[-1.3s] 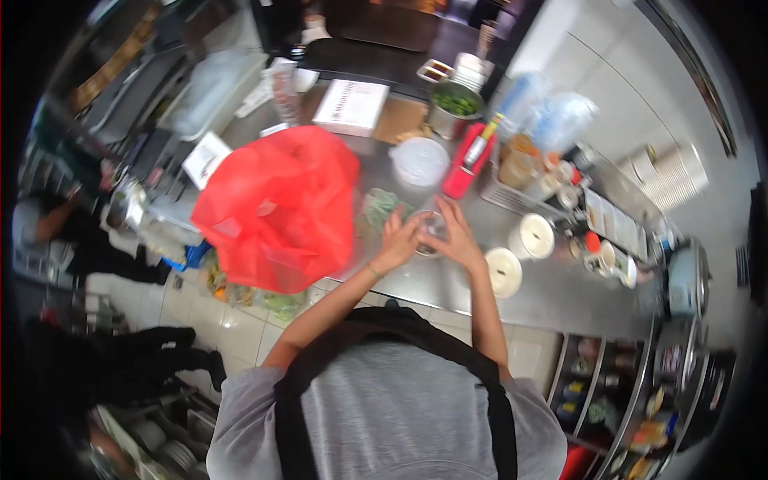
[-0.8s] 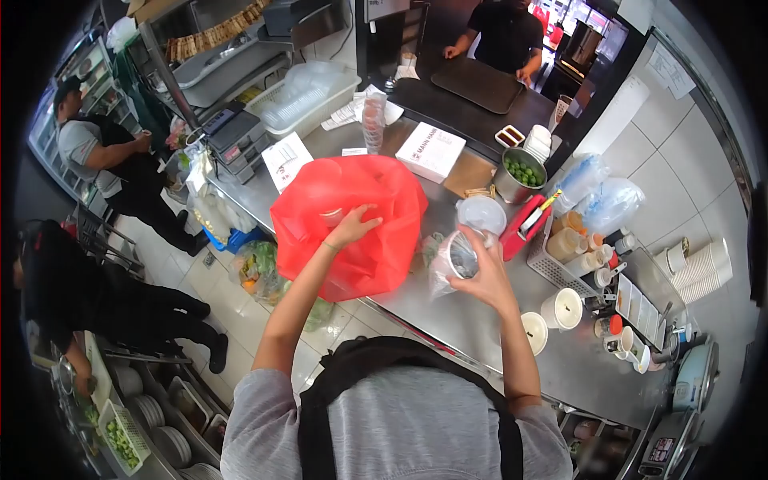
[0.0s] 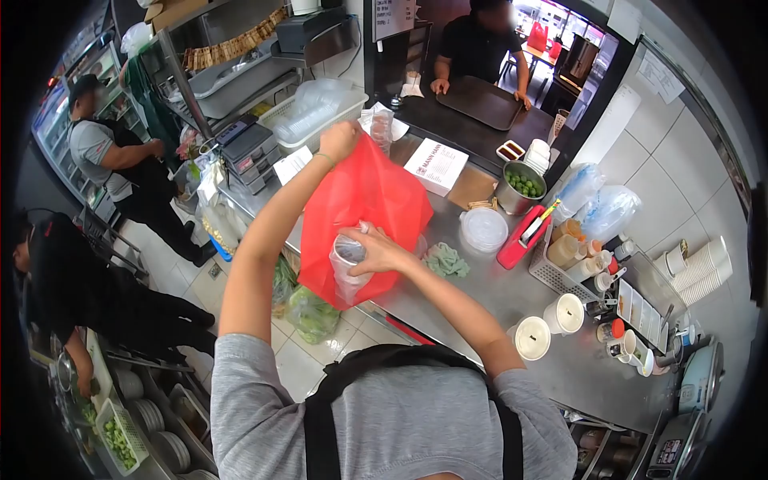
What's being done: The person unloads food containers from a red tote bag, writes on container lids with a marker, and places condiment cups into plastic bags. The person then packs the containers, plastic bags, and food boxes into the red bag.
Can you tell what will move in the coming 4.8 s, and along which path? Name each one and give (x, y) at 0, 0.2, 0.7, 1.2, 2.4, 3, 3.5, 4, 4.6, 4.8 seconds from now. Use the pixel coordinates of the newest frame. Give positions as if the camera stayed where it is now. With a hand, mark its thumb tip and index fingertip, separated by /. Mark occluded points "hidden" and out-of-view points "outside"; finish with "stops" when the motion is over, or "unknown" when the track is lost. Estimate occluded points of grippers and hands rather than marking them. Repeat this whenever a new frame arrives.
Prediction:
red tote bag: (364, 216) (362, 225) (361, 225) (352, 222) (351, 207) (349, 207) (348, 196) (348, 202) (350, 200) (356, 193)
clear plastic bag with condiment cup: (350, 258) (376, 236) (356, 223) (355, 229) hidden hidden hidden hidden (361, 226) hidden
left hand: (359, 136)/(360, 132) (368, 196)/(362, 186) (347, 266)/(344, 260) (345, 262)/(344, 259) (309, 188)/(311, 193) (308, 195)/(308, 187) (336, 211)/(346, 181) (342, 196)/(336, 183) (336, 242)/(339, 233) (350, 203)/(350, 205)
right hand: (357, 271)/(344, 227) (374, 252)/(372, 207) (353, 237)/(361, 192) (360, 240)/(351, 219) (371, 189)/(377, 180) (381, 192)/(388, 180) (364, 186)/(362, 183) (365, 212)/(349, 184) (421, 188)/(408, 171) (419, 157)/(414, 149)

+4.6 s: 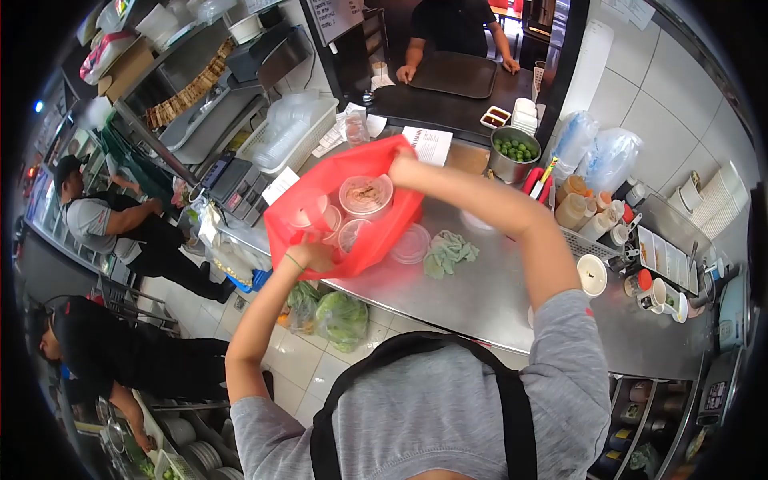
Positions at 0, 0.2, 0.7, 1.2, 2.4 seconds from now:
white Mann Hann food box: (427, 146) (427, 146) (429, 149) (420, 152) (306, 171)
left hand: (333, 258)/(334, 248) (332, 220)/(334, 221) (414, 118)/(408, 116) (405, 142)/(403, 144) (253, 199)/(276, 180)
right hand: (406, 182)/(389, 168) (390, 154)/(384, 146) (452, 133)/(449, 140) (441, 145)/(446, 150) (353, 144)/(346, 124)

